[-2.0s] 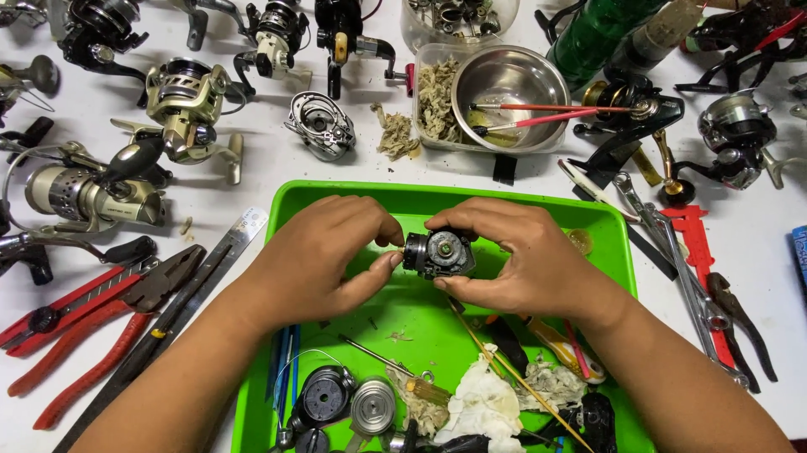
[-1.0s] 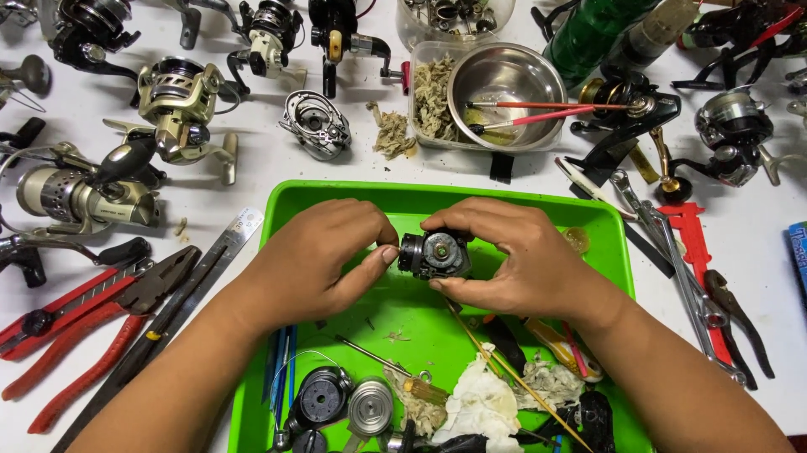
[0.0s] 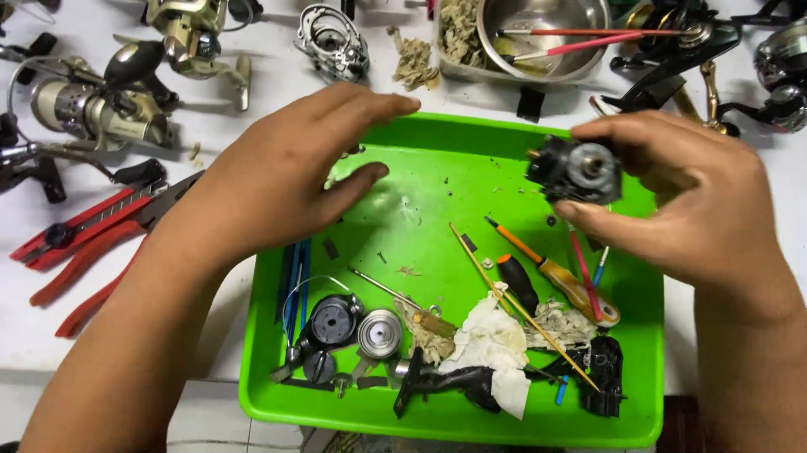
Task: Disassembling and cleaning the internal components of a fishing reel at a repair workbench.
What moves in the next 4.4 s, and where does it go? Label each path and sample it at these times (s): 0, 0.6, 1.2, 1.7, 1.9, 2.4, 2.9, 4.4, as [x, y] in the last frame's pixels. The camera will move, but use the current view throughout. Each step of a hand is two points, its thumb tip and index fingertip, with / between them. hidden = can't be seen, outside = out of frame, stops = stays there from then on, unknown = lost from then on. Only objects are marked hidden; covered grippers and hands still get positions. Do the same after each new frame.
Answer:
black fishing reel gear body: [577, 171] [565, 220] [545, 199] [533, 119] [523, 134] [502, 161] [496, 170] [472, 193]
thin metal reel shaft: [385, 288] [407, 303] [429, 284] [412, 156] [410, 151] [397, 155] [401, 165] [398, 181]
left hand: [375, 170]/[409, 108] [375, 284]/[373, 289] [397, 285]/[413, 285] [414, 160]/[435, 136] [406, 168]/[414, 118] [375, 175]/[385, 115] [377, 184]/[389, 132] [391, 196]/[407, 153]
right hand: [558, 204]/[574, 141] [555, 252]/[563, 188] [540, 236]/[541, 166] [518, 167]/[529, 80] [511, 173]/[518, 101] [497, 193]/[493, 132] [494, 200]/[486, 142] [467, 223]/[462, 170]

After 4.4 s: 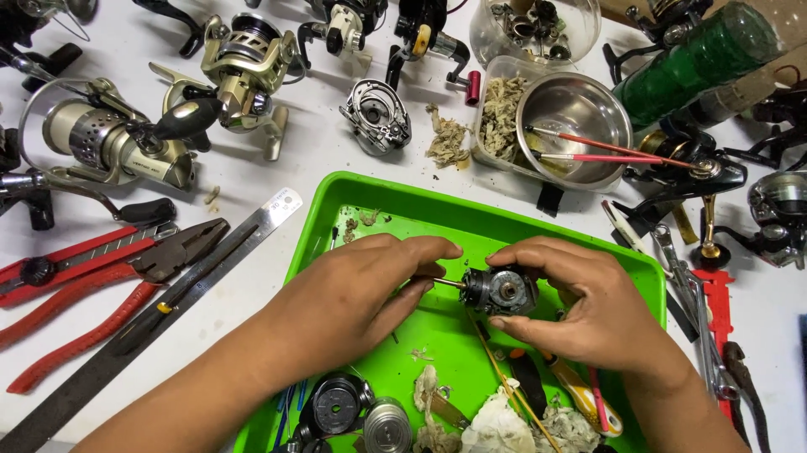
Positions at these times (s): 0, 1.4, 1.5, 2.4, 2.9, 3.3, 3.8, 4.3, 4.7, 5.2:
left hand: [427, 289]/[452, 253] [418, 263]/[406, 292] [418, 264]/[408, 290] [427, 270]/[409, 287] [423, 266]/[406, 283] [427, 270]/[413, 284] [434, 284]/[427, 289] [430, 280]/[418, 291] [456, 255]/[465, 215] [505, 279]/[508, 222]
right hand: [492, 320]/[493, 266] [505, 324]/[507, 259] [503, 323]/[503, 257] [524, 313]/[498, 243] [528, 288]/[496, 246] [529, 292]/[493, 250] [521, 293]/[488, 250] [527, 296]/[490, 249] [530, 293]/[504, 229] [536, 298]/[586, 167]

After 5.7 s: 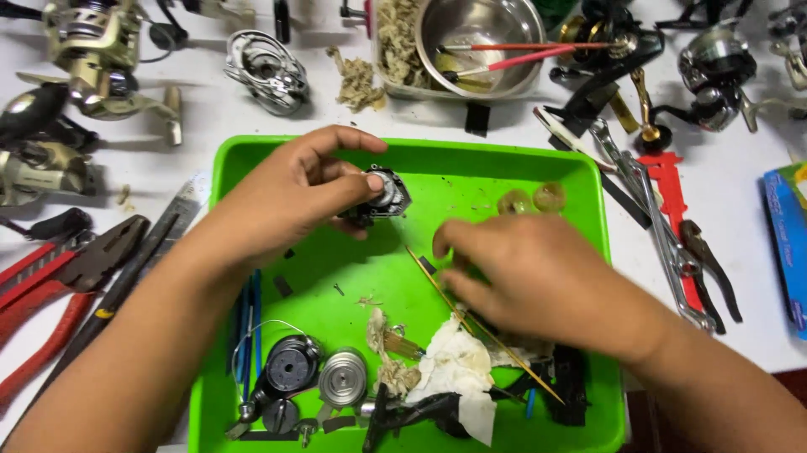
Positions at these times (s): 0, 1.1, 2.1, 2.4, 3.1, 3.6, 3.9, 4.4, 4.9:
black fishing reel gear body: [380, 196] [380, 214] [371, 218] [377, 221] [379, 225] [379, 228] stops
thin wooden-handled brush: [435, 284] [465, 195] [438, 244] [459, 201] [454, 217] [452, 244] [462, 229] [465, 230] [472, 228]
left hand: [377, 185]/[386, 155] [380, 194]/[397, 194] [382, 198]/[390, 206] [387, 202]/[395, 211] [384, 209]/[395, 215] [386, 205]/[393, 218] [388, 216]/[399, 219] stops
right hand: [445, 279]/[444, 254] [440, 214]/[448, 197] [415, 244]/[408, 237] [429, 224]/[437, 208] [429, 230]/[430, 230] [419, 249]/[417, 243] [417, 245]/[431, 237] [421, 246]/[432, 237] [433, 243]/[439, 237]

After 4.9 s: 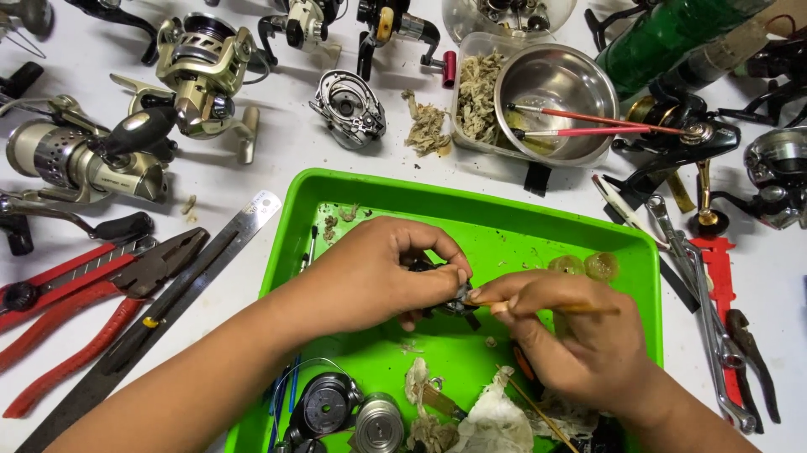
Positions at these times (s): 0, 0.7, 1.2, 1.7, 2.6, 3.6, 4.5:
black fishing reel gear body: [451, 292] [452, 287] [452, 277] [454, 254] [447, 244] [432, 280] hidden
thin wooden-handled brush: [546, 306] [537, 309] [555, 247] [500, 368] hidden [501, 381] [501, 381]
crumpled grease-stained gray tissue: [562, 419] [562, 419] [562, 419] hidden hidden [573, 421] [615, 372]
left hand: [463, 277]/[469, 284] [459, 277]/[469, 282] [459, 267]/[469, 267] [457, 250]/[466, 211] [447, 235]/[453, 203] [439, 289]/[442, 260] [523, 267]/[565, 239]
right hand: [505, 315]/[515, 312] [495, 315]/[507, 311] [532, 266]/[547, 254] [528, 407]/[498, 372] [437, 398]/[450, 401] outside/[584, 427] [668, 430]/[661, 400]

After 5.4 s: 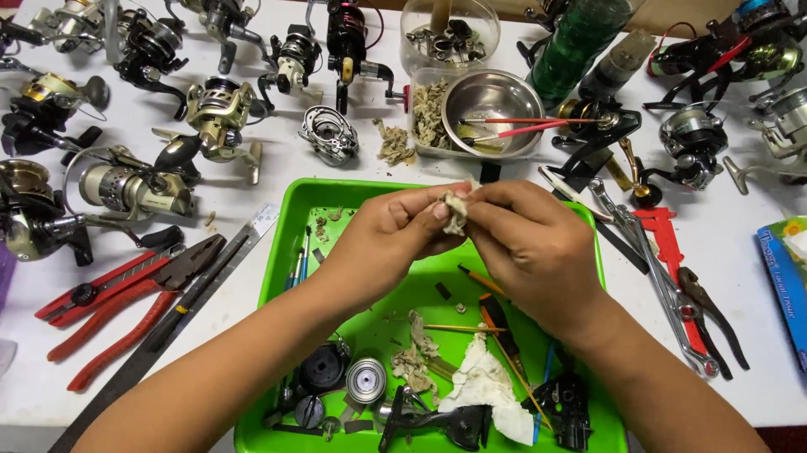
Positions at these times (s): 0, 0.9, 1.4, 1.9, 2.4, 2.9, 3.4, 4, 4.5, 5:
crumpled grease-stained gray tissue: [454, 213] [448, 221] [442, 230] [446, 220] [446, 215] [482, 179] [486, 205] [470, 227] [473, 177] [423, 212]
left hand: [446, 209]/[470, 185] [377, 142]/[450, 144] [359, 146]/[429, 142] [359, 165]/[437, 168] [368, 174]/[466, 175] [433, 246]/[473, 204] [449, 287]/[480, 232] [463, 355]/[482, 309] [454, 394]/[507, 274] [442, 371]/[479, 248]
right hand: [468, 214]/[461, 206] [473, 236]/[458, 219] [452, 270]/[434, 246] [451, 248]/[435, 229] [460, 245]/[436, 218] [497, 186]/[483, 165] [505, 212]/[490, 196] [475, 293]/[457, 262] [496, 197]/[488, 183] [445, 239]/[426, 223]

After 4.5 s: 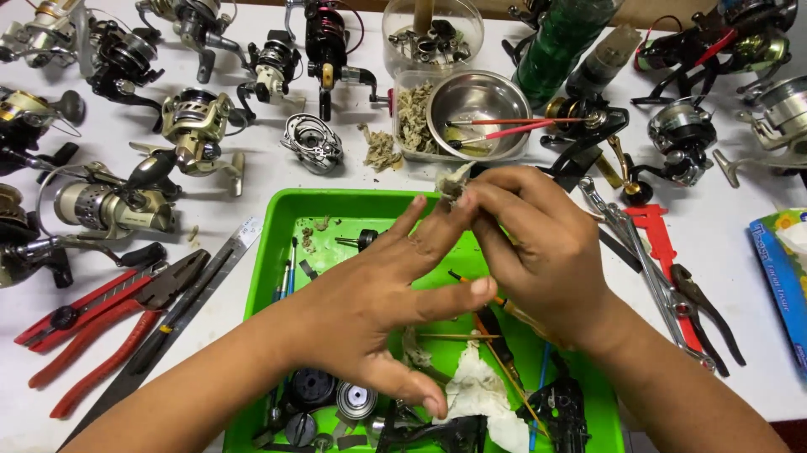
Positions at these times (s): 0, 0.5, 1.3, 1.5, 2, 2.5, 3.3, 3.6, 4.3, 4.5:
crumpled grease-stained gray tissue: [454, 185] [405, 222] [398, 176] [412, 254] [474, 181] [434, 244] [446, 266] [448, 248] [464, 252] [435, 218]
left hand: [440, 411]/[489, 288] [429, 387]/[459, 262] [392, 447]/[372, 249] [401, 394]/[371, 212] [409, 374]/[393, 202] [427, 256]/[445, 227] [436, 279]/[447, 255] [436, 261]/[442, 238] [433, 267]/[465, 252] [429, 246]/[445, 211]
right hand: [478, 204]/[469, 190] [427, 249]/[409, 233] [427, 202]/[422, 188] [410, 235]/[396, 231] [507, 178]/[504, 142] [436, 264]/[441, 249] [449, 267]/[444, 243] [460, 261]/[463, 243] [462, 254]/[452, 269] [516, 249]/[471, 243]

